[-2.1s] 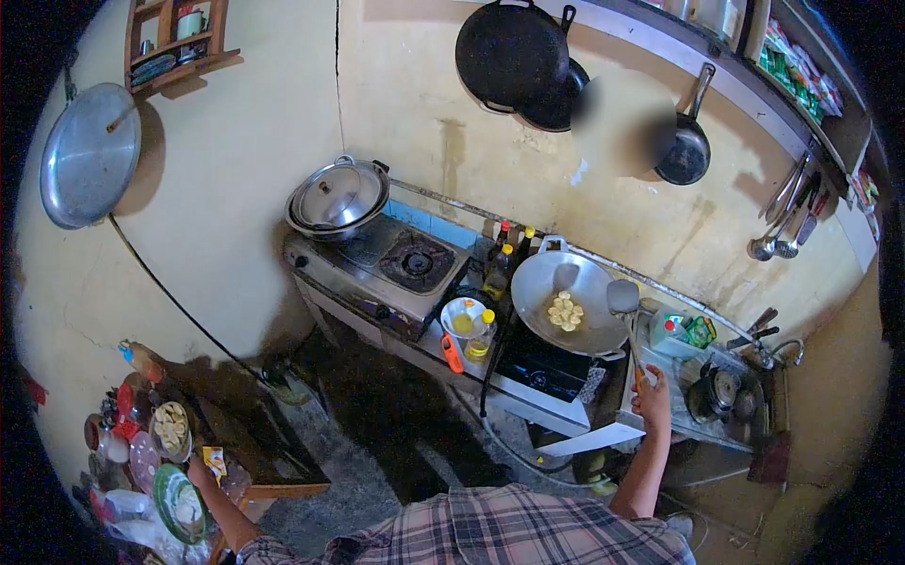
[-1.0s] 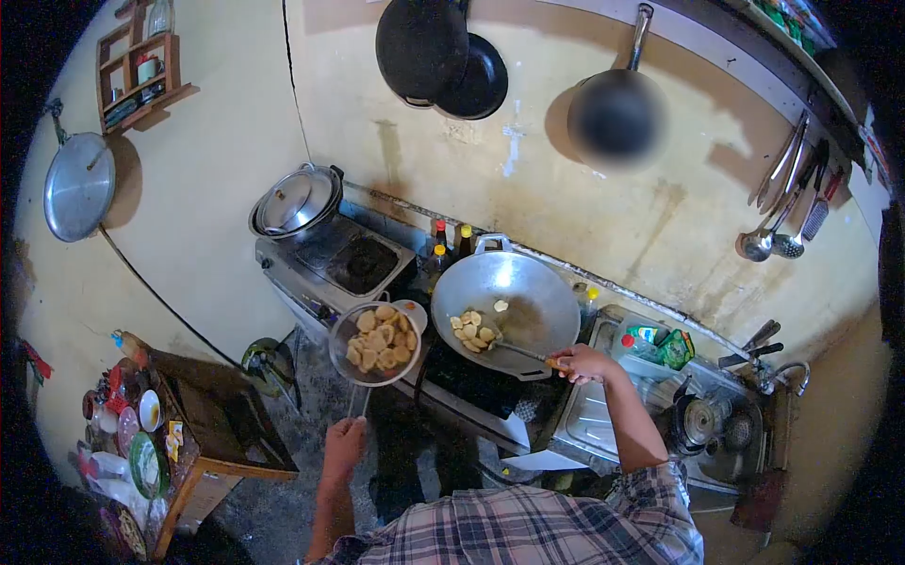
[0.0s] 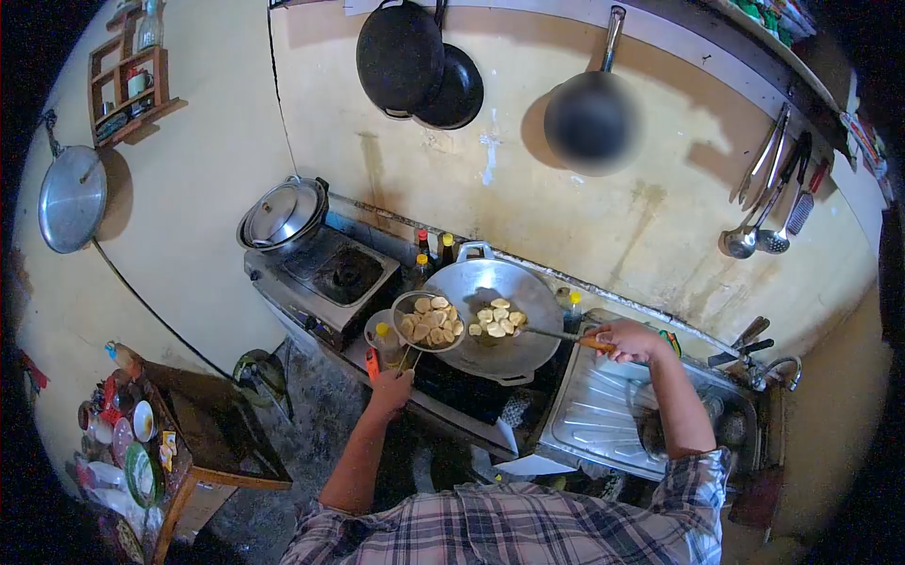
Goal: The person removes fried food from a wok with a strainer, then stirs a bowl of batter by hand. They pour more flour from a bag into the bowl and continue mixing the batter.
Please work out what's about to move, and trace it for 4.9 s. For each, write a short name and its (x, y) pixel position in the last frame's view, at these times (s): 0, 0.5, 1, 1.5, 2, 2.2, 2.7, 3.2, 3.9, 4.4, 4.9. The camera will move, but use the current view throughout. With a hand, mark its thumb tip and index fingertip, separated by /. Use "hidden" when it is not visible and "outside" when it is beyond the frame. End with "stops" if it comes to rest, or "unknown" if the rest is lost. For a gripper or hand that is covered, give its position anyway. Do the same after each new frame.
metal wire strainer: (428, 322) (467, 311) (468, 314) (457, 299) (449, 302) (448, 304) (439, 306) (444, 315) (474, 317) (478, 308) (485, 310)
metal spatula with wooden handle: (549, 333) (533, 317) (541, 294) (534, 321) (499, 353) (502, 356) (510, 357) (551, 321) (532, 318) (556, 336) (565, 346)
left hand: (411, 372)/(406, 384) (449, 360)/(445, 373) (448, 363)/(444, 376) (438, 352)/(436, 364) (432, 355)/(430, 367) (434, 357)/(431, 370) (426, 358)/(424, 370) (433, 365)/(429, 374) (458, 364)/(454, 375) (464, 365)/(458, 372) (465, 363)/(461, 371)
right hand: (599, 341)/(585, 338) (582, 328)/(570, 326) (581, 336)/(576, 323) (551, 346)/(553, 346) (534, 379)/(529, 369) (538, 374)/(530, 364) (559, 357)/(546, 357) (601, 334)/(587, 328) (575, 382)/(570, 360) (585, 413)/(584, 392) (587, 420)/(591, 398)

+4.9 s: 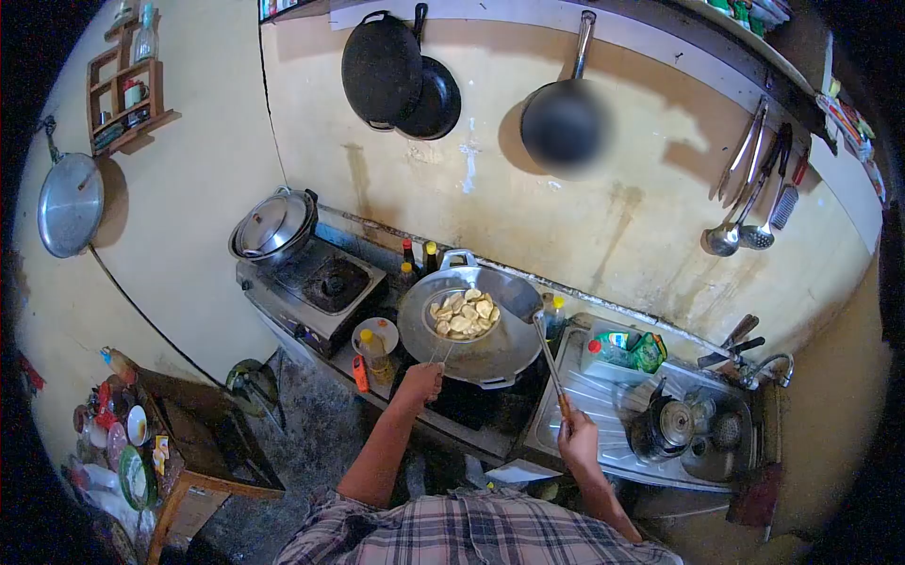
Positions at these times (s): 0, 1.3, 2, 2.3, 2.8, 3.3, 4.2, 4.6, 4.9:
metal wire strainer: (461, 314) (456, 323) (454, 299) (449, 327) (438, 316) (439, 315) (464, 324) (347, 235) (205, 292)
metal spatula with wooden handle: (544, 349) (548, 390) stops
left hand: (443, 365)/(439, 373) (438, 378)/(431, 386) (435, 368)/(430, 379) (428, 379)/(425, 389) (406, 368)/(402, 378) (408, 367)/(405, 375) (438, 373)/(434, 386) (311, 308)/(314, 316) (186, 346)/(188, 352)
right hand: (566, 421)/(569, 399) (580, 448)/(586, 433) (586, 449)/(599, 434) (551, 453)/(558, 441) (428, 410)/(439, 417) (427, 405)/(438, 413) (473, 474)/(470, 473) (431, 460)/(431, 465) (373, 465)/(375, 469)

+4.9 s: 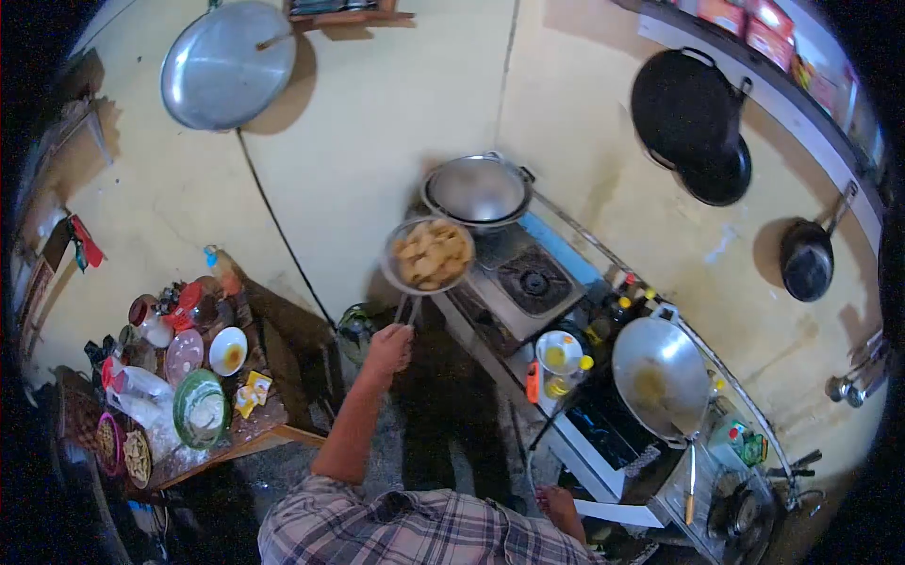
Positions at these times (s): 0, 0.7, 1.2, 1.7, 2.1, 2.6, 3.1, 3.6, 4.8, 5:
metal wire strainer: (428, 254) (229, 345) stops
green mixing bowl of batter: (201, 408) (201, 408) (201, 408) (201, 408) (199, 408) (214, 413) stops
left hand: (410, 329)/(410, 337) (234, 382)/(238, 384) (228, 460)/(236, 457) (156, 435)/(160, 433) (161, 409)/(158, 396) (177, 405)/(171, 386) stops
right hand: (546, 488)/(539, 491) (452, 498)/(449, 499) (373, 553)/(372, 552) (204, 450)/(211, 446) (189, 430)/(196, 419) (203, 407)/(208, 405) (203, 404)/(208, 405) (205, 421)/(208, 421) stops

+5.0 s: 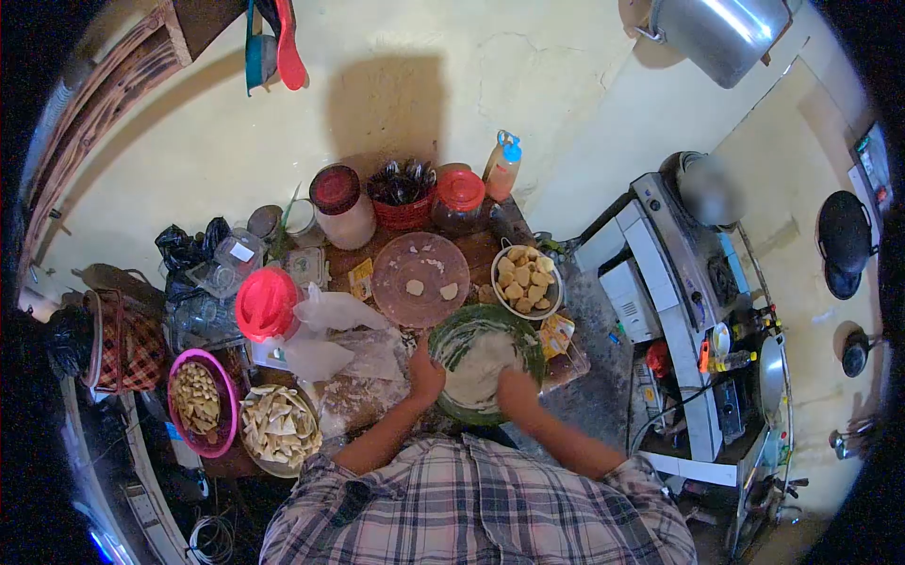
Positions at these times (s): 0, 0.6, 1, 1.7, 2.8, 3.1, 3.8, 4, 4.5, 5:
metal mixing spoon: (513, 363) (503, 352) (474, 381) (521, 358) (478, 390) hidden hidden hidden hidden hidden
right hand: (504, 386)/(508, 386) (507, 373)/(511, 373) (488, 393)/(490, 392) (527, 376)/(531, 375) (497, 398)/(501, 399) (483, 386)/(485, 387) (491, 377)/(493, 378) (510, 370)/(511, 371) (488, 371)/(492, 373) (478, 373)/(481, 377)

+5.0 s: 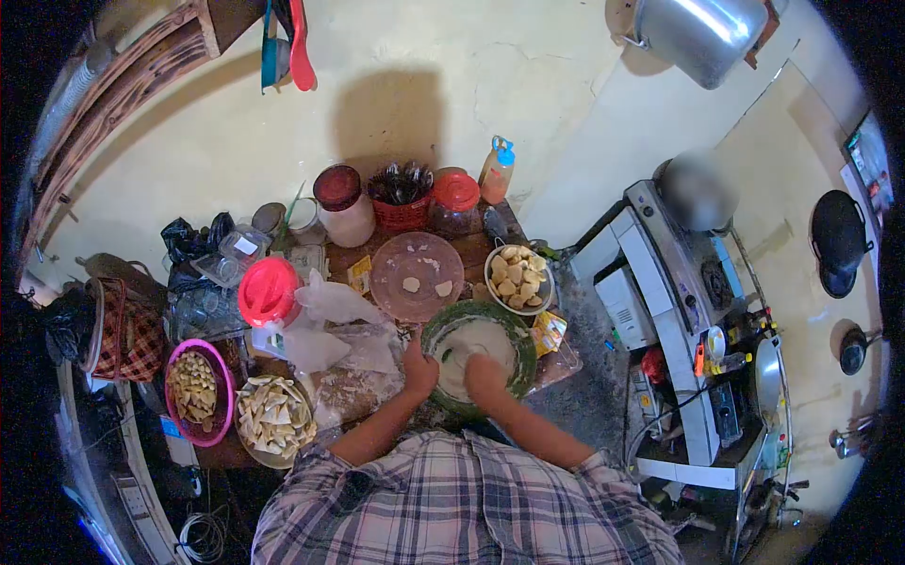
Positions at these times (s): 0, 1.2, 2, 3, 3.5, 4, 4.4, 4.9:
clear plastic bag of flour: (317, 350) (317, 350) (322, 353) (517, 353) (523, 346) (521, 339) (524, 336) (532, 347)
left hand: (426, 357)/(420, 328) (275, 341)/(254, 332) (291, 337)/(285, 332) (459, 325)/(461, 323) (457, 334)/(455, 325) (463, 325)/(462, 316) (458, 328)/(457, 317) (477, 331)/(472, 333)
right hand: (471, 367)/(474, 371) (524, 405)/(522, 391) (507, 414)/(507, 403) (557, 354)/(540, 348) (552, 350)/(564, 337) (551, 341)/(563, 329) (552, 339)/(566, 328) (555, 350)/(564, 337)

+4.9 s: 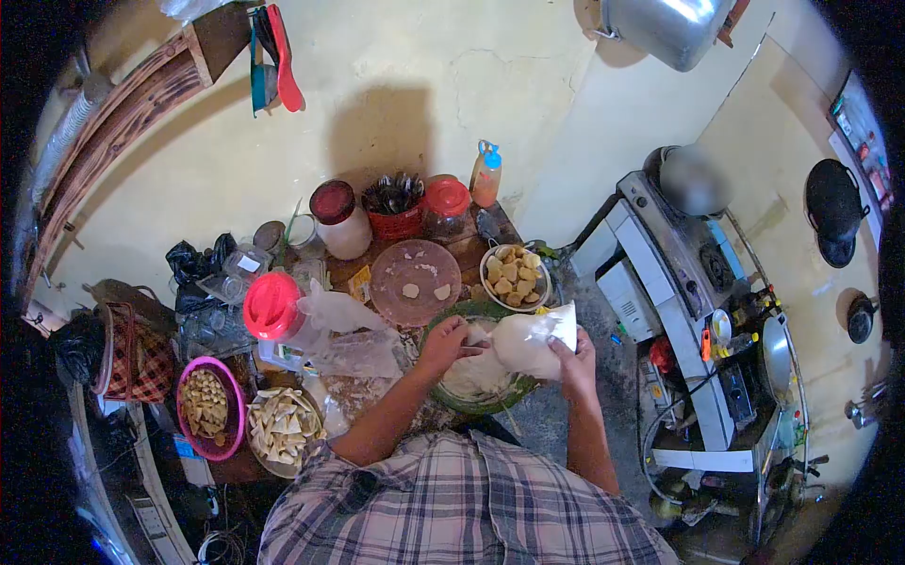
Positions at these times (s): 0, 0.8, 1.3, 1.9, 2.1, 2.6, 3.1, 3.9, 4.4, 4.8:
clear plastic bag of flour: (532, 342) (512, 330) (520, 331) (533, 328) (539, 325) (530, 326) (535, 327) (539, 345) (520, 347) (527, 337)
left hand: (474, 327)/(469, 330) (484, 330)/(477, 320) (494, 332)/(488, 318) (504, 334)/(503, 321) (509, 341)/(509, 316) (509, 343)/(509, 321) (512, 324)/(506, 318) (507, 344)/(502, 326) (529, 320)/(523, 313) (577, 320)/(580, 314)
right hand: (552, 340)/(559, 327) (514, 337)/(537, 314) (524, 337)/(546, 312) (540, 331)/(563, 311) (550, 325)/(568, 308) (534, 328)/(553, 308) (537, 333)/(562, 312) (555, 347)/(564, 333) (539, 357)/(522, 353) (548, 356)/(541, 345)

